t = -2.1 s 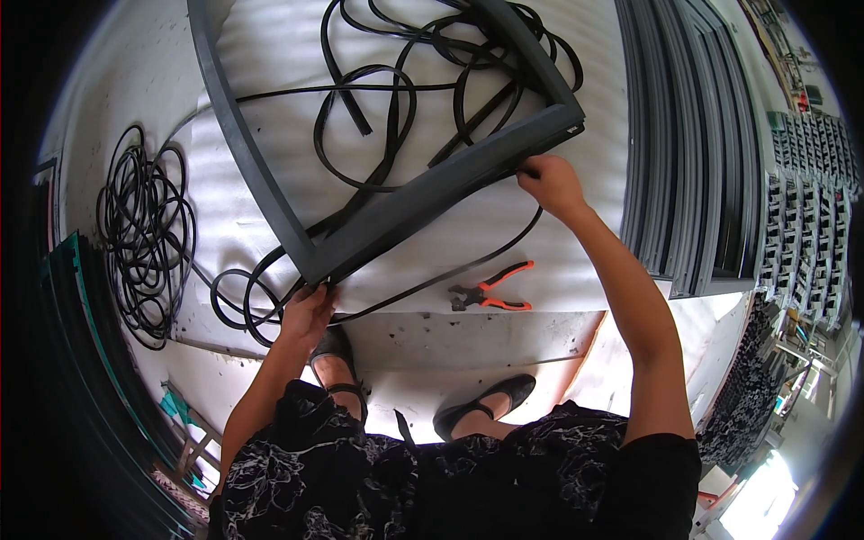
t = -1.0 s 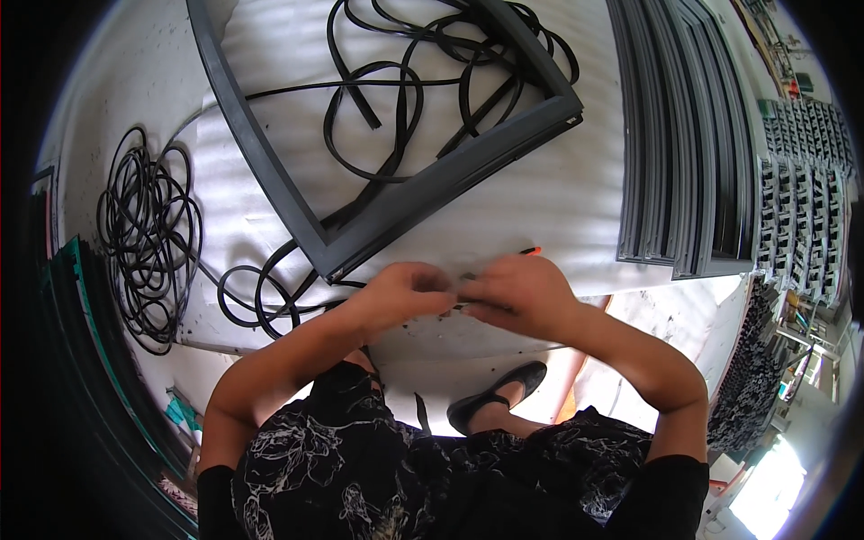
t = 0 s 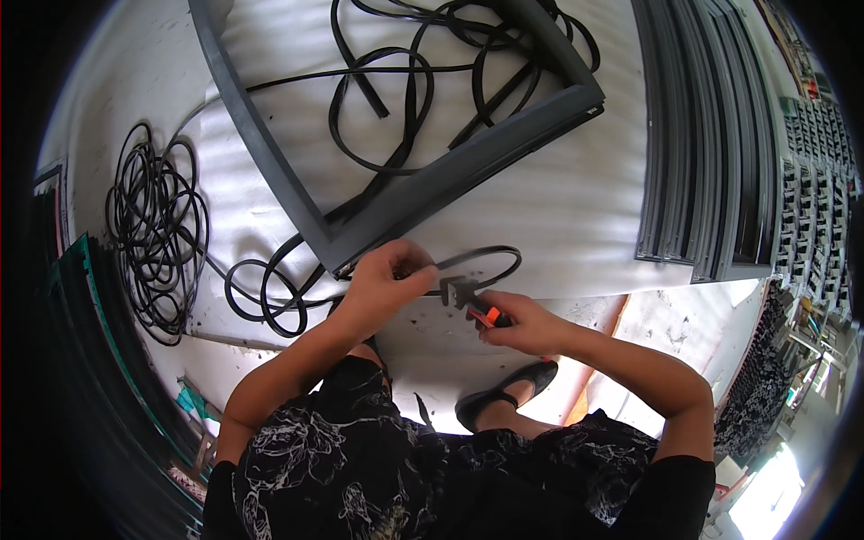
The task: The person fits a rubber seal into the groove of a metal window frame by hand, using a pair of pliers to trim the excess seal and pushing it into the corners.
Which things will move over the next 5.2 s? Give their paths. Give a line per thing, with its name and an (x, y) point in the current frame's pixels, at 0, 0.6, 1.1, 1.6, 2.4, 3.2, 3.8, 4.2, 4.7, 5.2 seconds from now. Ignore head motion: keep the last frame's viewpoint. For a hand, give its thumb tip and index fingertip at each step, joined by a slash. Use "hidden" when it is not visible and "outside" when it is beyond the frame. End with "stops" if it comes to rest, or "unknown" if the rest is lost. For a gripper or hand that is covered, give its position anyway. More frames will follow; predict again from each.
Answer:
dark gray metal window frame: (462, 167) (462, 167) (462, 167) (462, 167) (462, 167) (476, 163) stops
orange-handled pliers: (475, 304) (484, 294) (578, 249) (588, 265) stops
short black rubber seal strip: (412, 271) (422, 283) (423, 278) (452, 231) (453, 210) (461, 198) (462, 190) stops
long black rubber seal strip: (499, 274) (500, 269) (466, 277) stops
left hand: (431, 274)/(427, 270) (439, 294)/(434, 288) (442, 242)/(445, 239) (514, 178)/(516, 180) (397, 258)/(396, 246) (381, 269)/(383, 254) (375, 266)/(397, 237) (377, 265)/(394, 237) stops
right hand: (488, 340)/(478, 319) (493, 312)/(491, 291) (574, 268)/(587, 257) (456, 236)/(450, 221) (511, 168)/(511, 174) (504, 160)/(502, 174) (505, 156)/(505, 160) (511, 152)/(505, 158) (519, 151)/(508, 157) (514, 154)/(501, 166)

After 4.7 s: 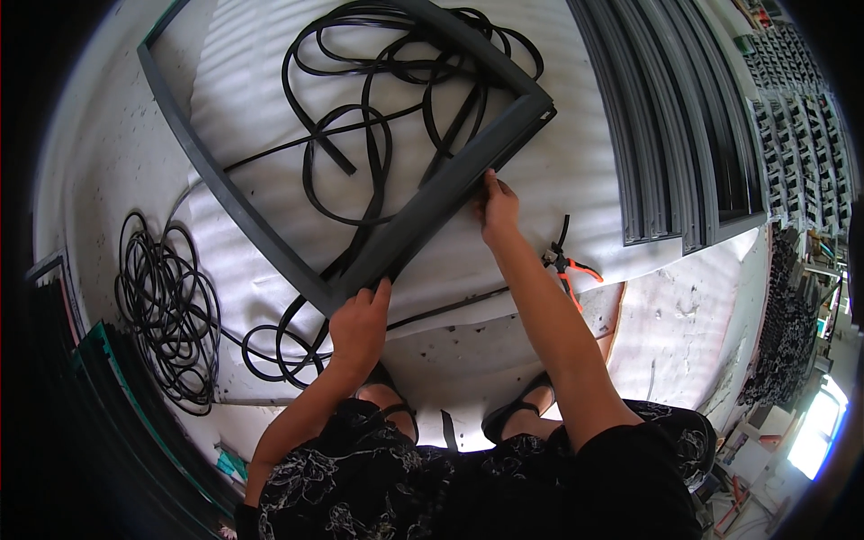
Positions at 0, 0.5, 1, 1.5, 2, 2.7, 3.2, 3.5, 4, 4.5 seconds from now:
left hand: (376, 306)/(384, 283) (379, 307)/(385, 283) (380, 307)/(386, 283) (380, 306)/(385, 280) (381, 304)/(383, 279) (382, 303)/(383, 278) (337, 335)/(336, 317) (333, 339)/(327, 328) (341, 327)/(336, 311) (363, 334)/(352, 305)
right hand: (488, 172)/(480, 180) (484, 176)/(474, 191) (472, 191)/(467, 193) (453, 208)/(452, 211) (438, 224)/(437, 228) (409, 254)/(410, 253) (404, 263)/(405, 257) (403, 266)/(404, 259) (397, 273)/(401, 267) (406, 272)/(407, 268)

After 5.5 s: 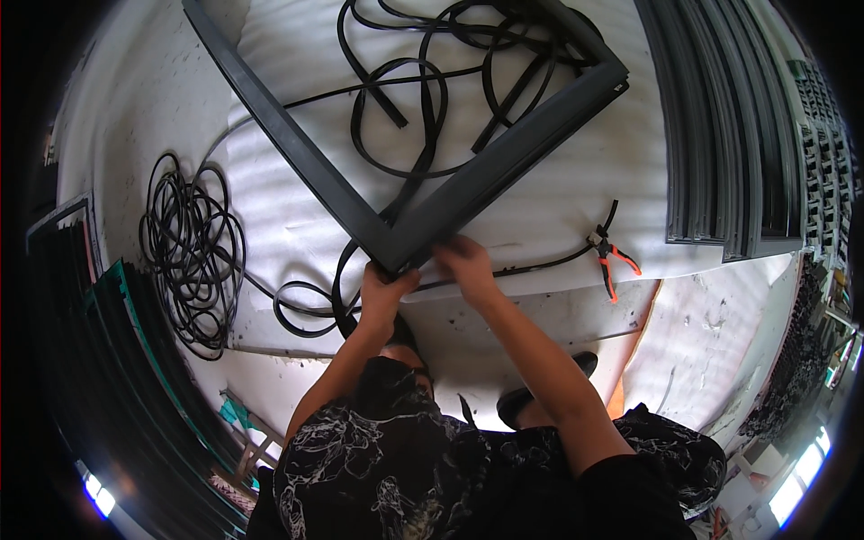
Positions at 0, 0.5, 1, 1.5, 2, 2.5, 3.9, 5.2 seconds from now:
left hand: (415, 271)/(405, 263) (414, 270)/(401, 262) (407, 275)/(399, 261) (407, 281)/(398, 261) (402, 275)/(397, 261) (389, 274)/(399, 263) (406, 273)/(399, 264) (408, 266)/(410, 261)
right hand: (438, 248)/(439, 250) (428, 256)/(429, 256) (421, 260)/(423, 256) (417, 267)/(418, 255) (411, 272)/(415, 253) (419, 263)/(420, 256) (585, 193)/(596, 195) (367, 242)/(372, 193)

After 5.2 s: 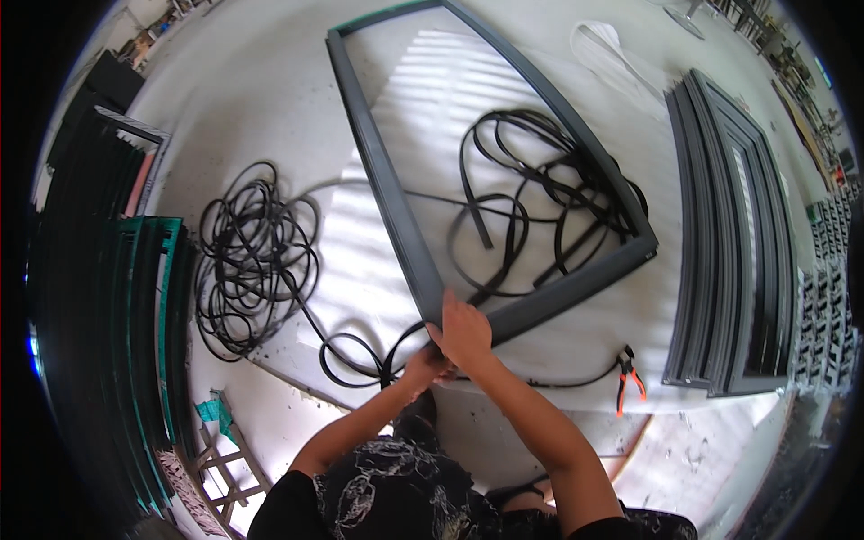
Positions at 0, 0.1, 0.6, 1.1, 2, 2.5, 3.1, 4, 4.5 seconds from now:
dark gray metal window frame: (560, 296) (567, 298) (558, 294) (558, 294) (558, 294) (558, 294) (571, 315) (575, 329) (661, 385)
orange-handled pliers: (628, 373) (628, 373) (632, 366) (680, 360) (751, 369) (746, 383) stops
left hand: (453, 358)/(454, 356) (459, 363)/(457, 363) (422, 381)/(422, 380) (431, 392)/(428, 387) (433, 397)/(432, 390) (451, 413)/(455, 406) (455, 419)/(454, 412) (457, 425)/(451, 420) (351, 526)/(347, 525)
right hand: (432, 327)/(451, 290) (442, 331)/(459, 297) (609, 392)/(633, 363) (683, 371)/(686, 364) (736, 373)/(760, 359) (536, 348)/(531, 322) (443, 337)/(464, 317) (448, 350)/(468, 336) (464, 447)/(511, 436)

